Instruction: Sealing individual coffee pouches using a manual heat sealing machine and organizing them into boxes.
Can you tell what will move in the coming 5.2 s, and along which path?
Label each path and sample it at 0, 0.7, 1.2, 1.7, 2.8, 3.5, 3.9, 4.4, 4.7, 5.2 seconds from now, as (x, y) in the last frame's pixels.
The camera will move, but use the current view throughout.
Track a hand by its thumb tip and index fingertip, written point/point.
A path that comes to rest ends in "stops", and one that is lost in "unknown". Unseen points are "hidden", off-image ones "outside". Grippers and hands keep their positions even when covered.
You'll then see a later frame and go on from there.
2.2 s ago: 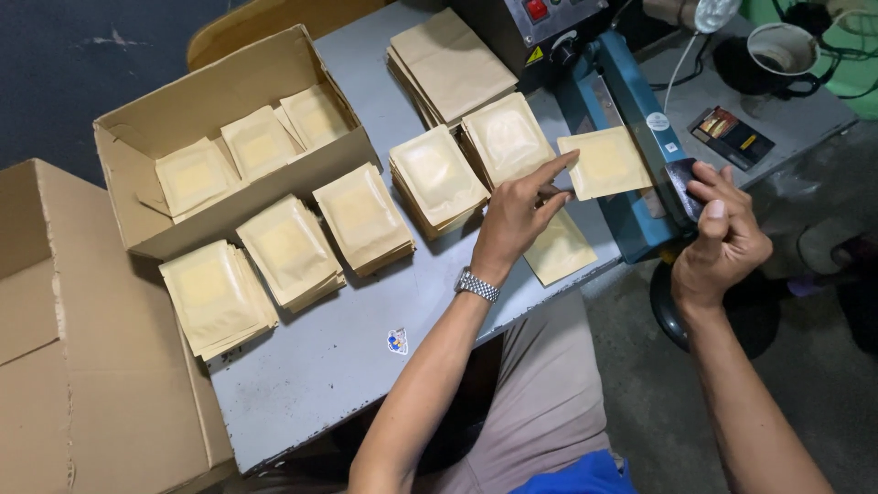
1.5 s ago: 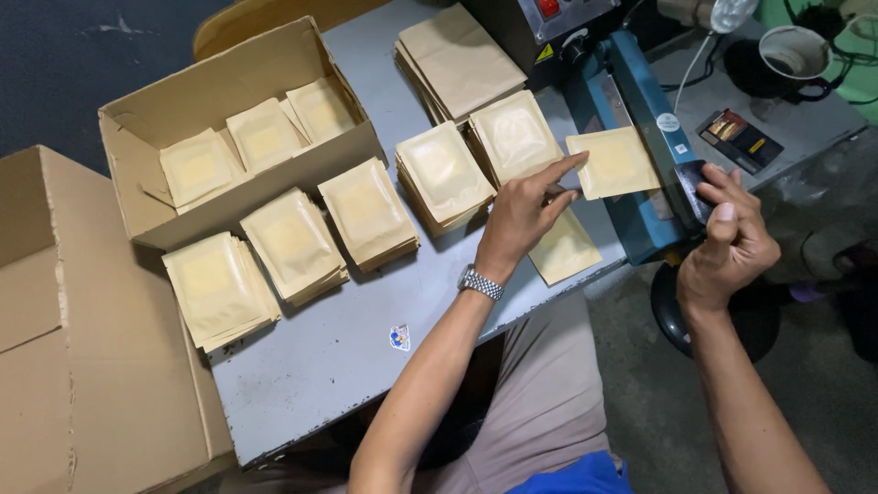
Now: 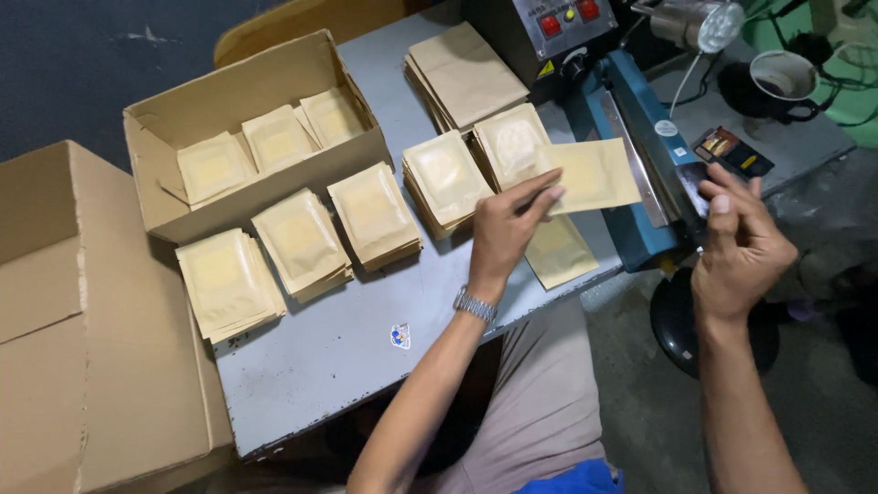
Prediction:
tan paper coffee pouch: (591, 176) (410, 219) (304, 218) (288, 176) (289, 208) (253, 196) (263, 148) (242, 125) (253, 120) (333, 146)
teal heat sealer lever arm: (661, 130) (676, 141) (676, 141) hidden hidden hidden hidden hidden hidden hidden
left hand: (561, 197)/(559, 173) (424, 265)/(380, 236) (249, 206)/(272, 235) (244, 152)/(265, 180) (264, 177)/(273, 190) (173, 177)/(216, 182) (255, 170)/(261, 171) (240, 172)/(256, 178) (249, 172)/(272, 182) (309, 181)/(312, 201)
right hand: (722, 194)/(706, 183) (439, 199)/(432, 182) (281, 173)/(294, 184) (286, 120)/(297, 149) (282, 157)/(296, 171) (276, 166)/(285, 176) (308, 140)/(313, 175) (279, 153)/(293, 174) (294, 139)/(303, 152) (333, 107)/(343, 129)

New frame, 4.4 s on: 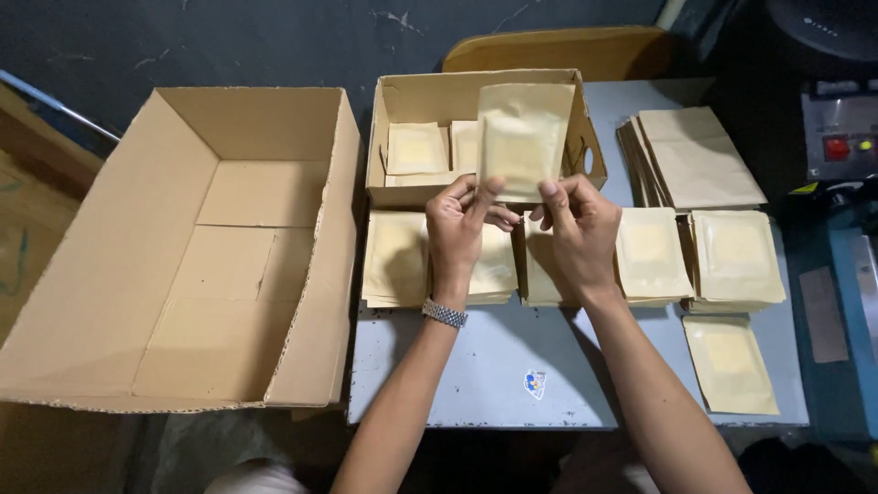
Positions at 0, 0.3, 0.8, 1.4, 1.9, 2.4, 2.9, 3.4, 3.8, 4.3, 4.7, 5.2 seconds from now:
tan paper coffee pouch: (523, 141) (538, 141) (597, 192) (551, 210) (537, 227) (537, 228) (529, 223) (535, 227) (546, 225) (535, 197) (515, 172) (535, 138)
left hand: (499, 181)/(500, 189) (512, 184)/(521, 200) (562, 215)/(548, 232) (543, 211)/(549, 234) (527, 189)/(520, 211) (520, 193)/(520, 218) (513, 183)/(507, 208) (516, 188)/(507, 216) (523, 192)/(517, 222) (516, 191)/(513, 211) (486, 181)/(488, 196) (515, 191)/(501, 172)
right hand: (546, 179)/(540, 200) (563, 171)/(560, 184) (616, 157)/(610, 179) (570, 183)/(565, 183) (525, 205)/(540, 203) (532, 196)/(539, 202) (548, 186)/(550, 196) (562, 175)/(559, 186) (571, 170)/(562, 190) (550, 181)/(550, 188) (524, 204)/(530, 199) (530, 195)/(546, 164)

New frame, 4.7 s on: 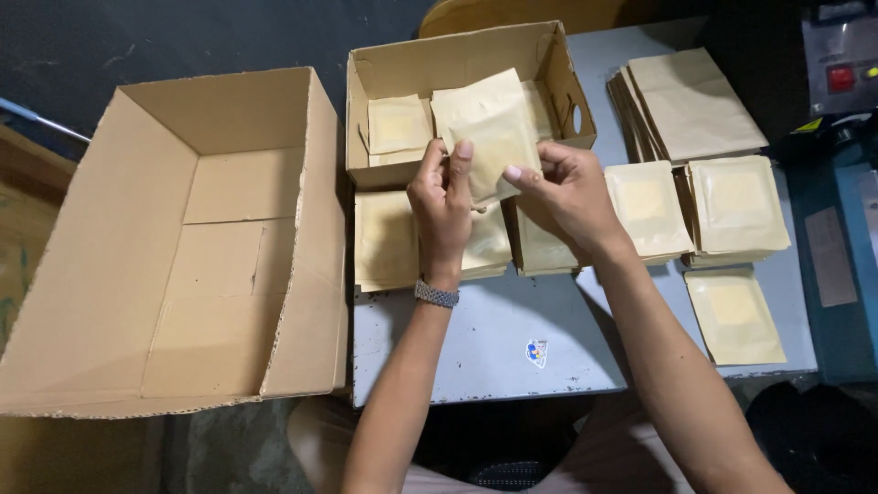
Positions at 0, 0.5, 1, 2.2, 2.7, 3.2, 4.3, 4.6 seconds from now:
tan paper coffee pouch: (492, 137) (509, 99) (553, 144) (516, 192) (519, 190) (483, 169) (507, 170) (524, 149)
left hand: (463, 150)/(467, 166) (494, 158)/(478, 139) (528, 191)/(519, 183) (490, 159)/(489, 180) (486, 155)/(490, 177) (442, 142)/(452, 152) (481, 159)/(477, 136) (515, 183)/(484, 126)
right hand: (505, 171)/(512, 165) (510, 161)/(524, 126) (557, 126)/(564, 120) (510, 158)/(518, 162) (513, 152)/(519, 156) (491, 180)/(499, 185) (511, 170)/(516, 136) (527, 147)/(541, 117)

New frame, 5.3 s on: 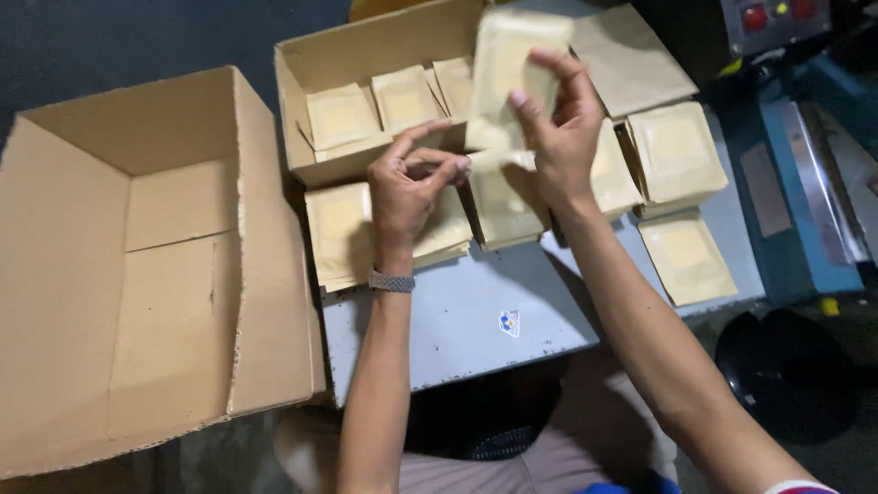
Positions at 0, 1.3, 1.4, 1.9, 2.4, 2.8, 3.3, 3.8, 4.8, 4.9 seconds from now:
tan paper coffee pouch: (516, 82) (686, 257) (686, 258) (683, 253) (679, 276) stops
tan paper coffee pouch: (457, 86) (457, 86) (457, 86) (457, 86) (457, 86) (457, 86) (457, 86) (452, 83) (392, 100) (377, 139)
left hand: (469, 163)/(450, 122) (467, 157)/(455, 130) (465, 155)/(453, 129) (447, 145)/(440, 126) (373, 145)/(370, 125) (360, 153)/(366, 128) (368, 153)/(366, 137) (364, 151)/(365, 141) (325, 137)/(324, 127) (313, 137)/(331, 128)
right hand: (513, 92)/(536, 57) (681, 257)/(697, 242) (677, 259)/(699, 246) (656, 277)/(709, 243) (653, 288)/(720, 235) (565, 153)/(579, 124) (467, 118)/(462, 117) (438, 96)/(463, 81) (394, 120)/(400, 50) (389, 153)/(390, 88)

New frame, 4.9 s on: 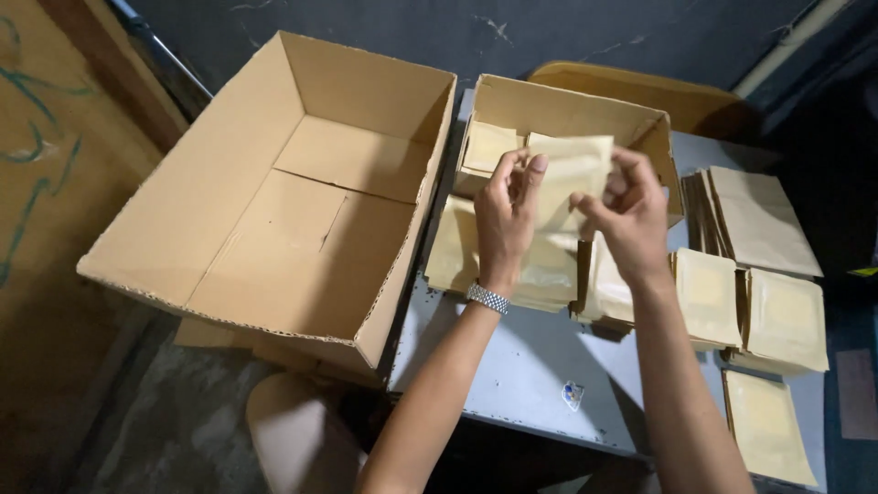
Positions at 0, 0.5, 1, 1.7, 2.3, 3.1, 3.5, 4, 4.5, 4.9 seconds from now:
tan paper coffee pouch: (567, 182) (585, 227) (594, 235) (599, 238) (600, 236) (600, 234) (597, 235) (633, 219) (551, 187) (576, 221)
left hand: (542, 158)/(539, 158) (589, 189)/(570, 205) (607, 201)/(596, 210) (608, 202)/(595, 212) (603, 199)/(593, 207) (597, 198)/(592, 206) (610, 199)/(593, 206) (620, 239)/(593, 222) (531, 168)/(526, 184) (571, 184)/(566, 198)
right hand: (575, 197)/(604, 150) (621, 197)/(616, 205) (624, 196)/(619, 212) (637, 202)/(628, 218) (616, 203)/(621, 211) (645, 208)/(626, 211) (610, 201)/(618, 213) (681, 195)/(658, 205) (610, 203)/(600, 215) (637, 196)/(617, 206)

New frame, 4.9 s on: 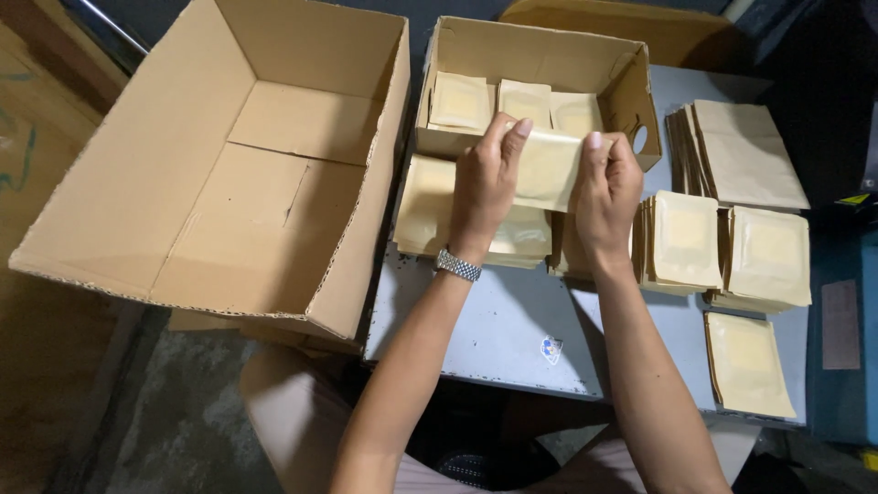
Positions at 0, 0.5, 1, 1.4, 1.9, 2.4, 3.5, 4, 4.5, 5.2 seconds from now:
tan paper coffee pouch: (543, 170) (553, 174) (559, 167) (564, 167) (555, 179) (541, 232) (727, 336) outside outside outside
left hand: (526, 128)/(526, 144) (525, 129)/(523, 142) (519, 128)/(520, 146) (529, 133)/(527, 160) (512, 157)/(512, 183) (483, 215)/(493, 237) (711, 314)/(664, 333) (854, 343)/(820, 360) outside/(840, 296) outside/(857, 285)
right hand: (604, 137)/(586, 150) (621, 140)/(594, 172) (638, 138)/(603, 170) (638, 140)/(605, 175) (624, 150)/(600, 181) (584, 217)/(580, 245) outside outside outside outside

